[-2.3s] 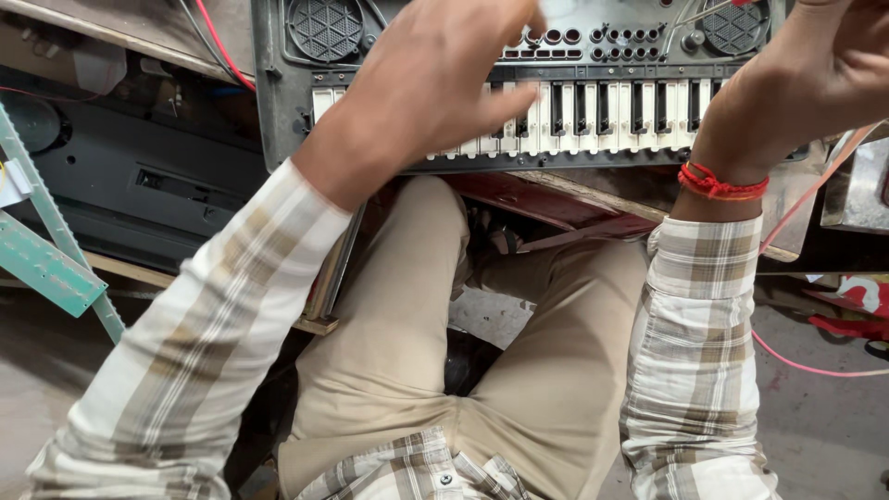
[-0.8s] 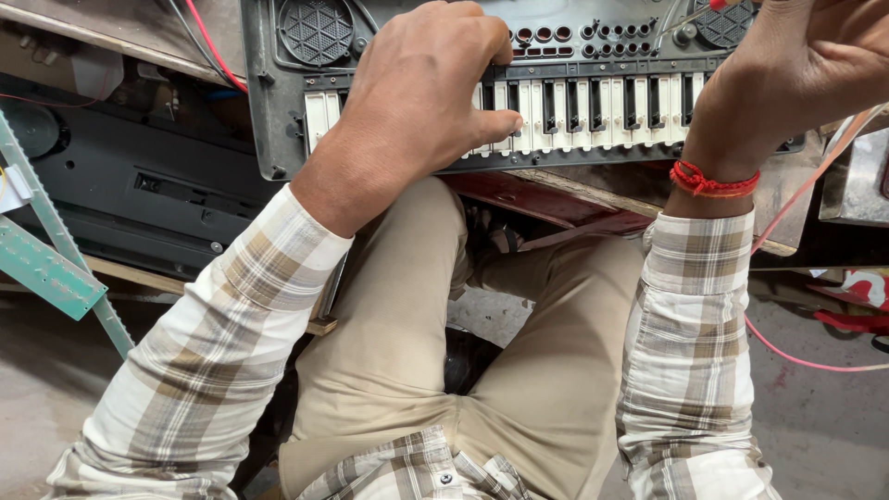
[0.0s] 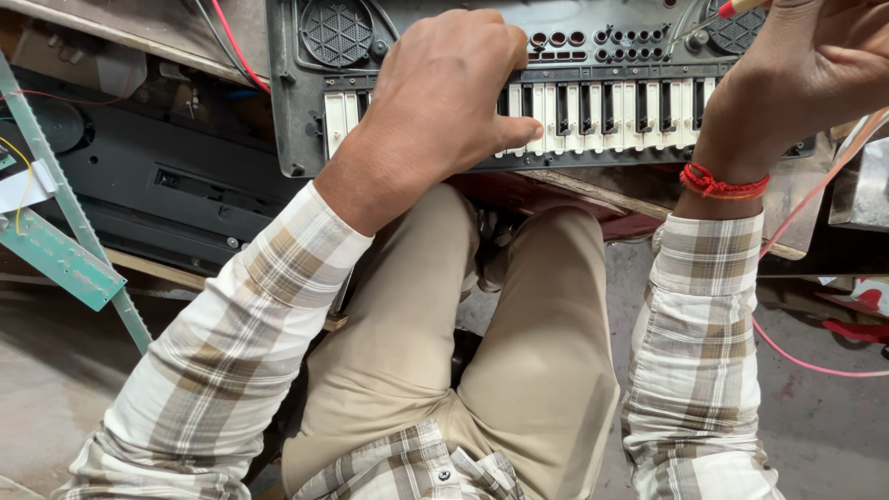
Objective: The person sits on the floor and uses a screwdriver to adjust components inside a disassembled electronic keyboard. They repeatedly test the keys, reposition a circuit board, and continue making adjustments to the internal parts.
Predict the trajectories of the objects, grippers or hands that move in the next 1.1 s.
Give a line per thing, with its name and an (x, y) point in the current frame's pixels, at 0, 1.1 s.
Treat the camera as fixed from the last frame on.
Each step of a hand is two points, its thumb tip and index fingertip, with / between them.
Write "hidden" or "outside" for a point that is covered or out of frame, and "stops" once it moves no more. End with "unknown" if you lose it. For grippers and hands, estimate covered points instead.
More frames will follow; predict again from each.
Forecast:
red-handled screwdriver: (731, 8) outside
left hand: (535, 128)/(502, 71) (535, 169)/(514, 61)
right hand: outside/(760, 5) outside

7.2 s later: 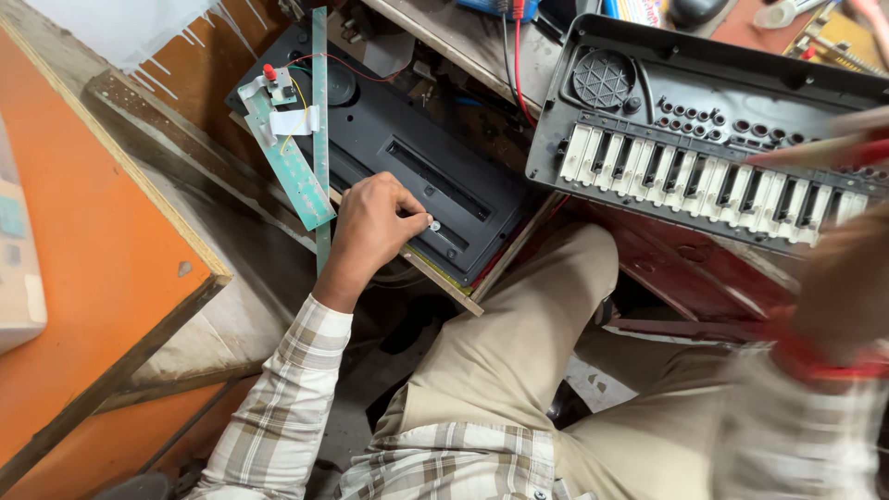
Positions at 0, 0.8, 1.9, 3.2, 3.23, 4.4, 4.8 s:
red-handled screwdriver: (833, 150) (425, 190) (421, 187) (432, 191) (432, 191) (460, 195) (463, 201)
left hand: (430, 218)/(417, 212) (415, 214)/(407, 215) (418, 213)/(408, 215) (425, 226)/(415, 218) (425, 225)/(415, 219) (415, 228)/(423, 224) (410, 214)/(416, 205)
right hand: (742, 180)/(803, 170) (428, 186)/(445, 175) (425, 184)/(440, 174) (433, 186)/(448, 174) (433, 186)/(448, 173) (464, 191)/(484, 180) (468, 196)/(489, 187)

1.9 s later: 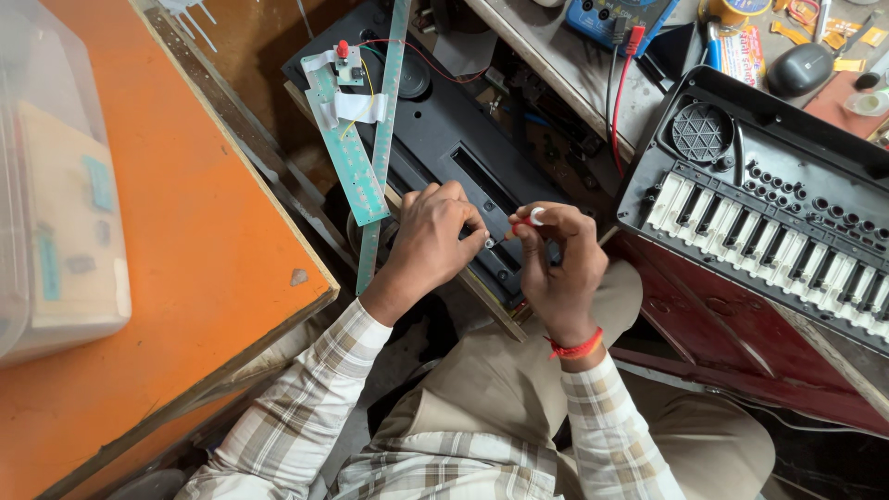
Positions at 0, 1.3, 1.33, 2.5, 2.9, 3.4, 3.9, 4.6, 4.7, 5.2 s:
red-handled screwdriver: (524, 222) (528, 226) (528, 226) (561, 238) (567, 246) (567, 255) (520, 186) hidden hidden hidden
green circuit board assembly: (364, 125) (364, 125) (364, 125) (364, 125) (364, 125) (364, 125) (367, 135) (371, 112) (368, 110) (370, 103)
small round speaker: (413, 75) (413, 75) (413, 75) (413, 75) (413, 75) (413, 75) (413, 75) (421, 68) (416, 68) (428, 57)
left hand: (487, 237)/(476, 237) (492, 251)/(482, 241) (493, 250)/(483, 241) (485, 252)/(493, 250) (486, 239)/(492, 230) (407, 176)/(340, 129) (375, 198)/(367, 197) (361, 176)/(369, 178) stops
right hand: (525, 219)/(550, 215) (528, 220)/(551, 213) (529, 221)/(552, 213) (566, 234)/(593, 229) (571, 241)/(600, 238) (571, 251)/(601, 246) (530, 176)/(551, 149) (402, 92)/(434, 51) (398, 87)/(431, 49) (396, 68)/(442, 32)

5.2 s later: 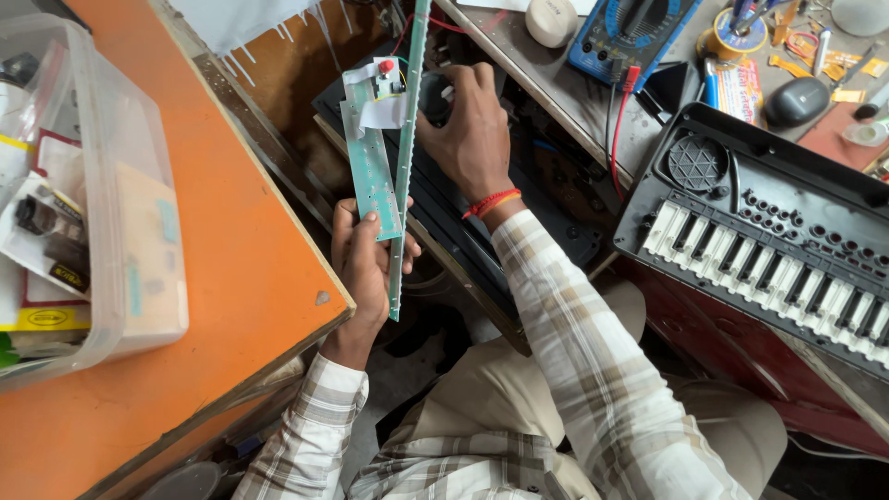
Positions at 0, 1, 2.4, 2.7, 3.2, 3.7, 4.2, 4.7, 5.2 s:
red-handled screwdriver: hidden (844, 253) outside outside outside outside outside outside outside
green circuit board assembly: (385, 142) (727, 225) outside outside outside outside outside outside outside
small round speaker: (438, 97) hidden outside stops
left hand: (372, 213)/(382, 210) (587, 284)/(589, 271) outside/(888, 264) (884, 241)/(846, 243) (862, 237)/(822, 233) (882, 196)/(843, 193) outside/(867, 167) (866, 157)/(854, 155) (718, 242)/(748, 216)
right hand: (408, 111)/(449, 78) (800, 242)/(838, 190) outside outside outside outside outside outside outside

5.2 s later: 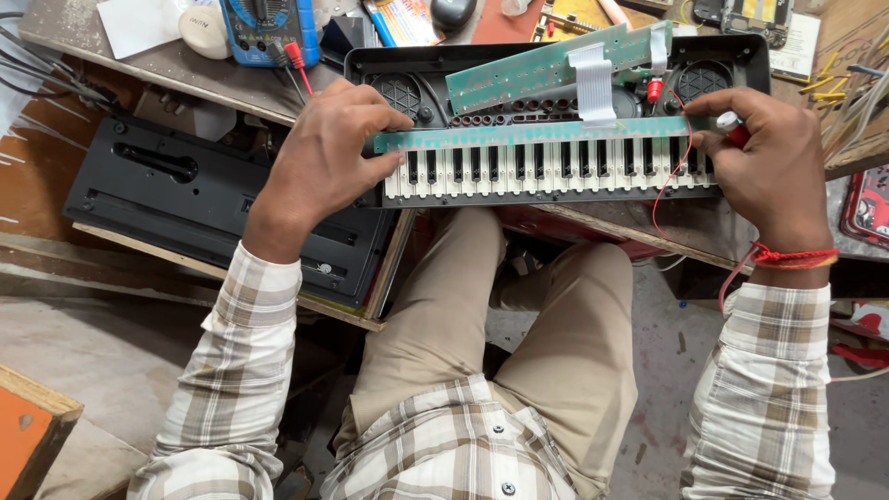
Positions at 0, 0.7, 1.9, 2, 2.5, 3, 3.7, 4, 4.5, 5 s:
red-handled screwdriver: (735, 131) (742, 115) (756, 92) (758, 94) (747, 124) (724, 148) (716, 146) (717, 148) (714, 151) (725, 155)
left hand: (400, 156)/(404, 124) (389, 117)/(387, 108) (370, 99)/(375, 77) (372, 109)/(378, 81) (377, 141)/(384, 109) (361, 138)/(362, 111) (366, 167)/(363, 151) (366, 177)/(363, 160) (364, 177)/(361, 161) (371, 174)/(368, 151)
right hand: (696, 137)/(695, 114) (710, 111)/(704, 99) (727, 90)/(721, 90) (731, 94)/(726, 94) (727, 123)/(721, 124) (699, 140)/(695, 138) (689, 148)/(684, 128) (686, 150)/(685, 130) (674, 152)/(675, 128) (698, 157)/(691, 134)

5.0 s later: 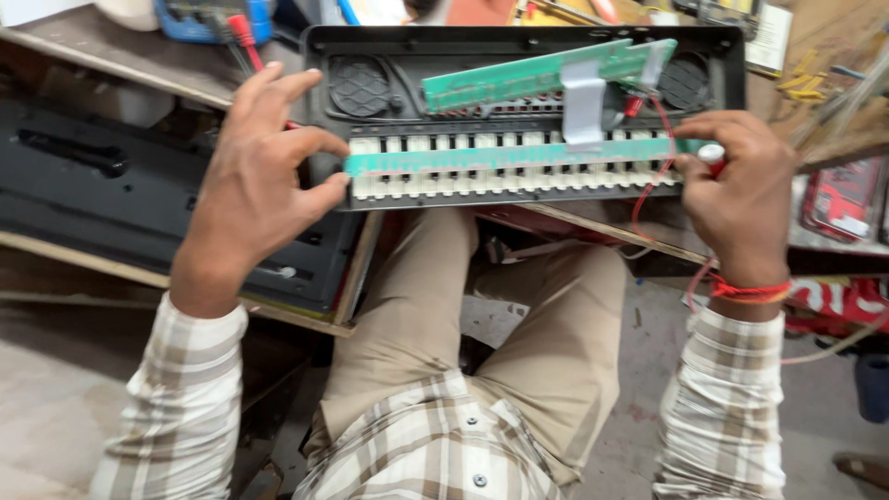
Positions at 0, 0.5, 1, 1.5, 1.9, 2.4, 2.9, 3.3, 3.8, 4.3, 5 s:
red-handled screwdriver: (713, 161) (713, 163) (713, 162) (716, 159) (713, 153) (618, 149) (455, 142) (342, 142) (316, 141) (319, 146) (324, 150)
green circuit board assembly: (528, 118) (526, 117) (522, 118) (515, 117) (514, 114) (511, 114) (494, 119) (454, 123) (401, 115) (404, 118) (411, 121)
left hand: (341, 182)/(337, 156) (335, 181)/(332, 155) (330, 183)/(325, 165) (321, 178)/(309, 165) (322, 176)/(308, 164) (321, 175)/(307, 161) (315, 173)/(303, 159) (305, 167)/(296, 145) (241, 259)/(235, 260) (250, 255)/(235, 269) (250, 258)/(230, 271)
right hand: (685, 162)/(679, 139) (681, 160)/(678, 137) (673, 157)/(671, 144) (677, 149)/(672, 144) (674, 143)/(670, 141) (671, 143)/(673, 141) (479, 132)/(457, 109) (313, 131)/(302, 112) (280, 129)/(278, 111) (282, 134)/(279, 114) (283, 137)/(285, 118)

